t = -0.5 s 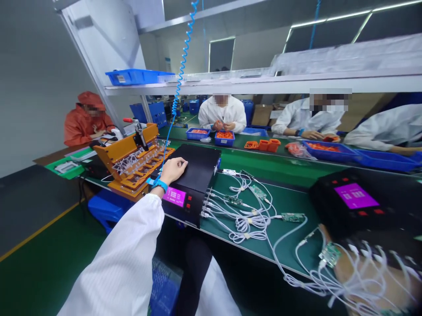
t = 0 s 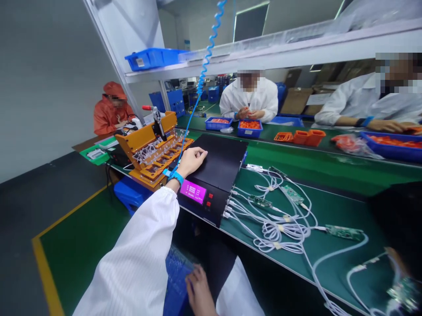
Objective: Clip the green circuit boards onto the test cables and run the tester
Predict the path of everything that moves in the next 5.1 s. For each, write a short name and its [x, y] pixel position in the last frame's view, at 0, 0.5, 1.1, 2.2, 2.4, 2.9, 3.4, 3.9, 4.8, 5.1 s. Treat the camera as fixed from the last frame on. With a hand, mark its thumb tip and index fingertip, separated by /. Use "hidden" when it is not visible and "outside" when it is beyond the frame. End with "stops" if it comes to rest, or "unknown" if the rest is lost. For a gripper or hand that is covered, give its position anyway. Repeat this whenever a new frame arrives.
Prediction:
left hand: [207, 153]/[205, 158] [204, 151]/[204, 156] [206, 151]/[192, 159] stops
right hand: [189, 275]/[187, 273] [200, 277]/[196, 277] [203, 275]/[199, 276] stops

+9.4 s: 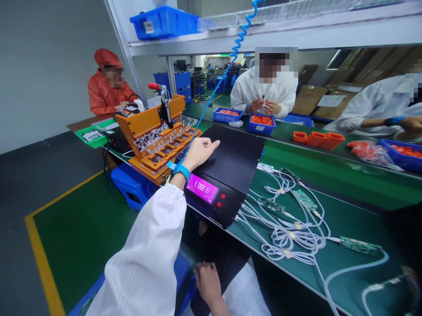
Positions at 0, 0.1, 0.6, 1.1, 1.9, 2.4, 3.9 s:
left hand: [221, 141]/[205, 150] [220, 141]/[205, 150] [220, 141]/[205, 150] [220, 141]/[204, 150] [222, 140]/[205, 150] [227, 139]/[204, 150] [289, 210]/[280, 217]
right hand: [199, 269]/[196, 268] [199, 269]/[196, 268] [200, 270]/[196, 270] [200, 270]/[195, 268] [200, 271]/[194, 268] [236, 273]/[227, 272] [298, 220]/[291, 213]

